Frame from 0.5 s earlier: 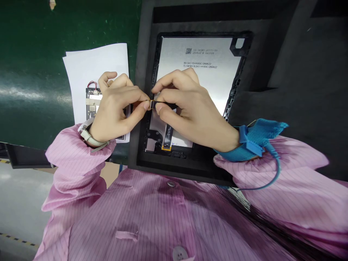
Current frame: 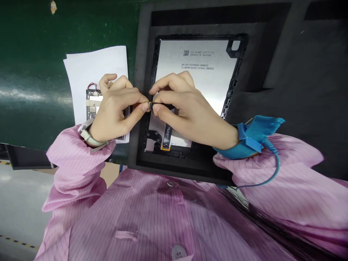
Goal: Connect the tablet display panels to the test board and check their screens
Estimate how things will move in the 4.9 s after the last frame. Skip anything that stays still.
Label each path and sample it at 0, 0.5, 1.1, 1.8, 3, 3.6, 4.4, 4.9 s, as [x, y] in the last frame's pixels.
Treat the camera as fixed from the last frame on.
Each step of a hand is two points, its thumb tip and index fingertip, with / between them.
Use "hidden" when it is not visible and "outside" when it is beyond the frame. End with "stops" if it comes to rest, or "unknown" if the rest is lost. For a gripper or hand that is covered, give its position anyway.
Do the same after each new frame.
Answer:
tablet display panel: [192, 94] [191, 96] [185, 100] [183, 103] [130, 101] [126, 92] [194, 103] [187, 101]
left hand: [149, 103]/[146, 114] [154, 107]/[143, 114] [140, 107]/[136, 110] [114, 133]/[117, 116] unknown
right hand: [153, 107]/[156, 118] [151, 111]/[151, 116] [148, 117]/[146, 104] [198, 135]/[212, 106] unknown

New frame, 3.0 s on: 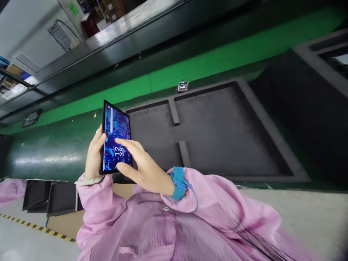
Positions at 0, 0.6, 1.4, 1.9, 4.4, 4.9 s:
tablet display panel: [117, 139] [118, 138] [145, 138] [142, 137] hidden [143, 140]
left hand: [106, 134]/[109, 124] [98, 138]/[104, 132] [123, 150]/[127, 136] [120, 149]/[124, 136] unknown
right hand: [119, 164]/[117, 141] [135, 154]/[139, 136] [132, 161]/[127, 122] [141, 159]/[145, 144] [113, 101]/[115, 100] [138, 94]/[141, 93]

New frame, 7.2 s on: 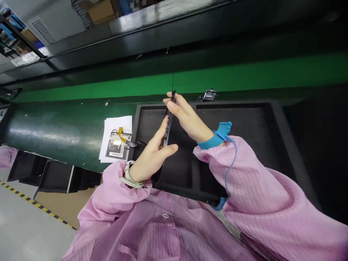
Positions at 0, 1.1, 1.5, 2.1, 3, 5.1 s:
tablet display panel: [166, 134] [175, 143] [169, 139] [163, 139] [161, 139] [143, 73]
left hand: [175, 145]/[176, 118] [123, 157]/[129, 149] [122, 154]/[124, 147] [129, 138]/[130, 141] [113, 139]/[108, 129] [153, 58]/[152, 60]
right hand: [167, 102]/[162, 94] [177, 109]/[176, 107] [178, 119]/[181, 114] [148, 134]/[146, 133] [166, 130]/[166, 126] [164, 182]/[166, 169]

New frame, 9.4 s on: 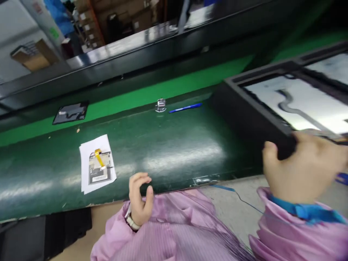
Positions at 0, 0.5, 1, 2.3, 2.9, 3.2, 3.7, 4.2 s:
black foam tray with two display panels: [302, 91] [344, 92] [263, 126] [172, 150] [167, 154] stops
left hand: [148, 189]/[149, 181] [248, 131]/[234, 128] [179, 158]/[172, 151] [135, 183]/[130, 168] [134, 181]/[130, 170] [133, 181]/[129, 168] stops
right hand: [266, 148]/[302, 127] [270, 145]/[272, 140] [272, 164]/[311, 146] unknown

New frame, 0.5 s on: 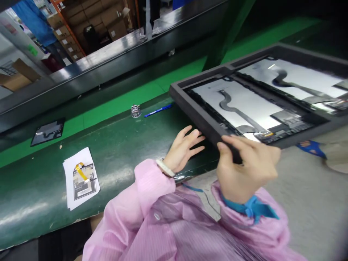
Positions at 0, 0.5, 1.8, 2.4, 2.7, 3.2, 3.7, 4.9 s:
black foam tray with two display panels: [256, 94] [211, 126] [149, 155] [147, 159] [147, 160] [147, 160] [148, 160] [138, 159]
blue pen: [158, 111] hidden hidden hidden hidden hidden hidden [157, 145]
left hand: [200, 133]/[194, 129] [150, 164]/[147, 158] [118, 193]/[113, 179] [117, 192]/[113, 181] [117, 192]/[111, 179] [117, 193]/[110, 179] [117, 192]/[110, 179] [132, 193]/[125, 175]
right hand: [218, 142]/[220, 138] [225, 158]/[248, 139] unknown

